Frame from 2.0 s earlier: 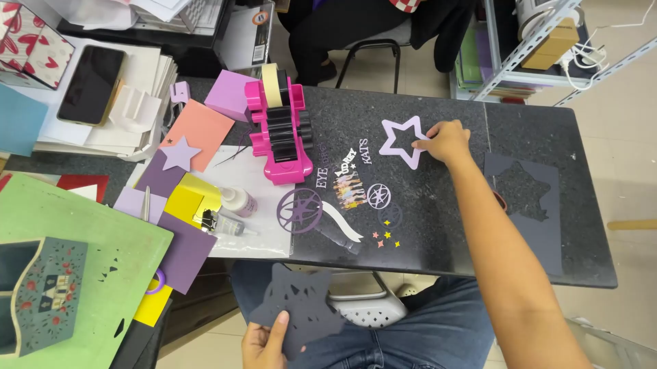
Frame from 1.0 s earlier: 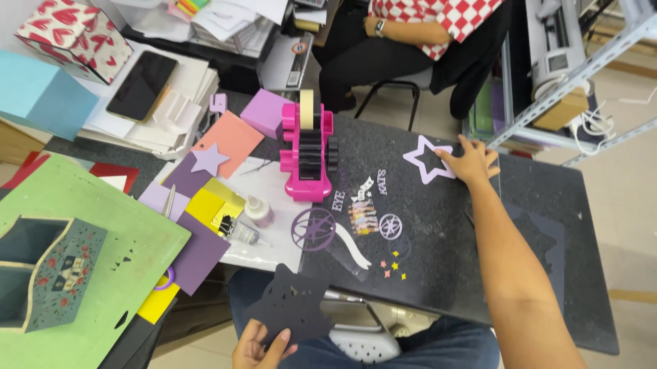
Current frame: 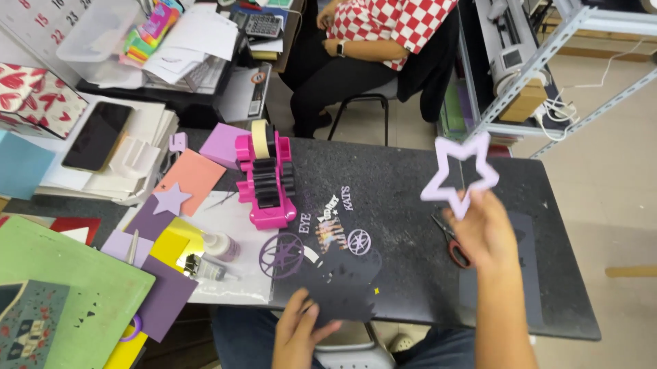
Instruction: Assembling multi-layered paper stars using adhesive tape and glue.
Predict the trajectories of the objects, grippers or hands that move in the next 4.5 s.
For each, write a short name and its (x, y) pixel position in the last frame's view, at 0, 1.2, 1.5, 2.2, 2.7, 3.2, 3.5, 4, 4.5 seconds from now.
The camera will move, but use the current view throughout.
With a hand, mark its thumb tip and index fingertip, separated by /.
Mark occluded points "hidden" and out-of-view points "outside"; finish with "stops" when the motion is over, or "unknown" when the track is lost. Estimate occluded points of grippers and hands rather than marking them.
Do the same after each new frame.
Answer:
lavender star frame: (461, 174) (405, 300) (403, 303) (401, 302) (398, 308) (399, 314) (398, 317) (370, 322) (377, 321)
black perforated star cutout: (341, 284) (395, 303) (395, 305) (400, 305) (397, 314) (399, 318) (399, 321) (370, 324) (378, 322)
dark sheet with star-shaped hole: (513, 266) (513, 266) (513, 266) (513, 266) (513, 266) (513, 266) (513, 266) (501, 255) (516, 220)
red-handled scissors: (453, 246) (453, 246) (453, 246) (453, 246) (453, 246) (453, 246) (453, 246) (453, 246) (478, 213)
left hand: (313, 309)/(307, 291) (363, 309)/(379, 301) (377, 317)/(386, 299) (377, 320)/(385, 295) (358, 306)/(356, 280) (357, 310)/(356, 294) (357, 312)/(356, 297) (333, 316)/(330, 303) (342, 315)/(340, 302)
right hand: (472, 194)/(472, 195) (421, 324)/(424, 318) (422, 323)/(427, 323) (424, 319)/(440, 281) (423, 324)/(437, 285) (427, 323)/(439, 291) (432, 319)/(438, 292) (445, 276)/(465, 249) (468, 243)/(477, 220)

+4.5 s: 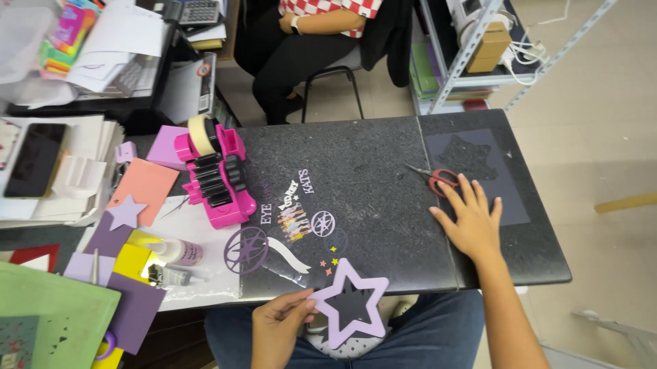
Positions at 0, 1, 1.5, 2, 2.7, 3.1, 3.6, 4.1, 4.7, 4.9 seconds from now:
lavender star frame: (349, 302) (389, 288) (385, 304) (389, 297) (395, 244) (394, 237) stops
black perforated star cutout: (350, 303) (389, 291) (385, 305) (389, 298) (395, 245) (395, 238) stops
left hand: (312, 303)/(311, 290) (351, 280)/(352, 271) (350, 292)/(351, 283) (354, 294)/(361, 286) (402, 293)/(402, 267) (405, 300)/(397, 247) (391, 300)/(401, 251) (393, 298)/(397, 256) stops
right hand: (433, 210)/(441, 185) (422, 293)/(416, 264) (420, 304)/(411, 283) (420, 298)/(412, 279) (426, 254)/(417, 225) (413, 252)/(420, 230) (413, 244)/(412, 239) (415, 245)/(416, 230) (415, 246)/(421, 232) (415, 246)/(417, 240)

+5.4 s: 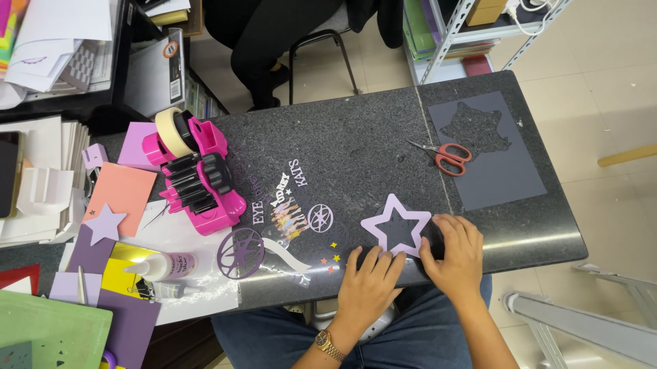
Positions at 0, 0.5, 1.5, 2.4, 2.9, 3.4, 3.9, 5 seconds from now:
right hand: (426, 238)/(434, 220) (418, 238)/(422, 224) (418, 238)/(423, 225) (422, 236)/(425, 227) (413, 238)/(421, 211) (411, 238)/(422, 209) (412, 237)/(421, 214) (413, 237)/(424, 215)

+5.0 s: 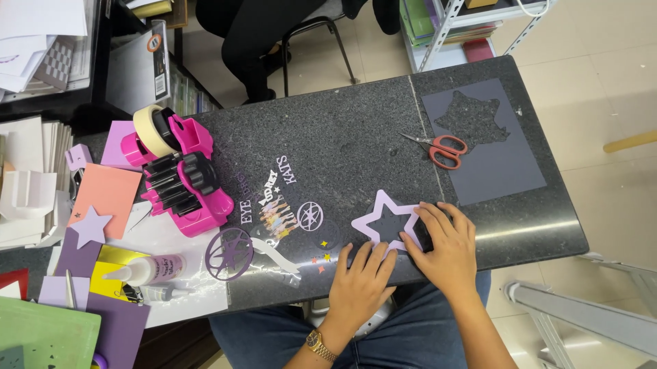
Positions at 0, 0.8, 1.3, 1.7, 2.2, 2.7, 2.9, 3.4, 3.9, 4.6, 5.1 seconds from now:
lavender star frame: (387, 222) (389, 227) (389, 228) (389, 233) (406, 292) hidden hidden hidden hidden (336, 322) (345, 322)
black perforated star cutout: (388, 224) (390, 229) (390, 229) (390, 234) (406, 292) (381, 262) (379, 280) (387, 278) (378, 283) (340, 319) (345, 317)
left hand: (392, 288)/(393, 250) (391, 289)/(394, 254) (389, 288)/(394, 246) (390, 288)/(395, 250) (385, 302)/(396, 301) (361, 282)/(368, 278) (363, 299)/(369, 301) (299, 300)/(309, 283) (316, 325)/(318, 282) outside/(298, 291) (316, 353)/(306, 306)
right hand: (404, 233)/(415, 210) (414, 232)/(420, 216) (416, 229)/(421, 217) (420, 229)/(422, 219) (468, 236)/(461, 230) (399, 287)/(396, 260) (400, 299)/(396, 279) (414, 293)/(411, 269) (405, 296)/(413, 284) (365, 344)/(365, 339) (365, 358)/(357, 355)

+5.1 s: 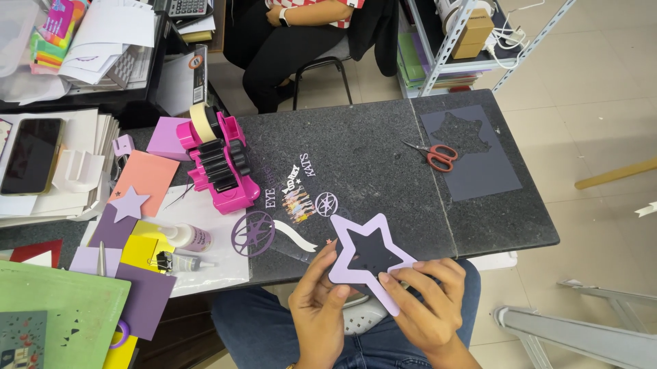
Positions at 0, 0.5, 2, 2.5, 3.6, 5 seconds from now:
lavender star frame: (371, 259) (370, 257) (373, 260) (367, 260) (391, 290) (486, 242)
black perforated star cutout: (371, 255) (369, 254) (373, 258) (368, 259) (386, 293) (402, 238)
left hand: (346, 286)/(335, 255) (335, 283)/(328, 256) (335, 295)/(327, 267) (326, 288)/(321, 262) (357, 288)/(362, 271) (388, 265)/(353, 220)
right hand: (389, 279)/(383, 279) (398, 275)/(384, 277) (433, 265)/(431, 254) (420, 275)/(422, 261) (424, 278)/(421, 265) (508, 268)/(494, 274)

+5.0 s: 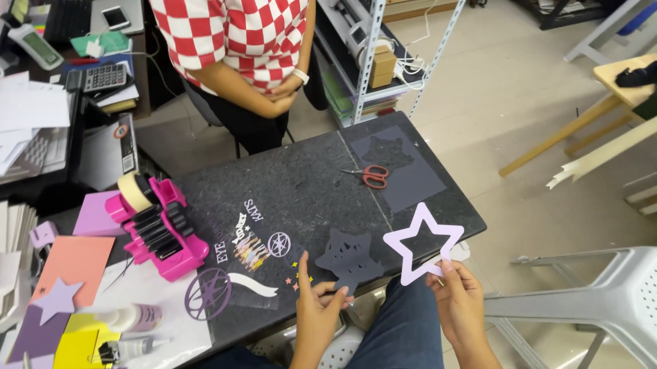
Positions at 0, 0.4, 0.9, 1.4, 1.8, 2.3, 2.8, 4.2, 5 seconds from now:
lavender star frame: (423, 244) (446, 238) (430, 243) (370, 273) (369, 293) (370, 306) (368, 304) (375, 293) (360, 276)
black perforated star cutout: (348, 259) (348, 247) (347, 243) stops
left hand: (343, 289)/(303, 253) (348, 272)/(337, 251) (345, 275)/(328, 242) (344, 281)/(354, 264) (353, 292)/(359, 285) (350, 300)/(357, 296) (349, 304)/(352, 303) (334, 304)/(340, 308) (341, 315)/(337, 320)
right hand: (446, 262)/(436, 271) (455, 269)/(450, 264) (435, 274)/(435, 274) (399, 284)/(398, 285) (389, 299)/(385, 297) (393, 307)/(381, 299) (389, 302)/(385, 301) (418, 295)/(424, 294) (427, 292)/(392, 312)

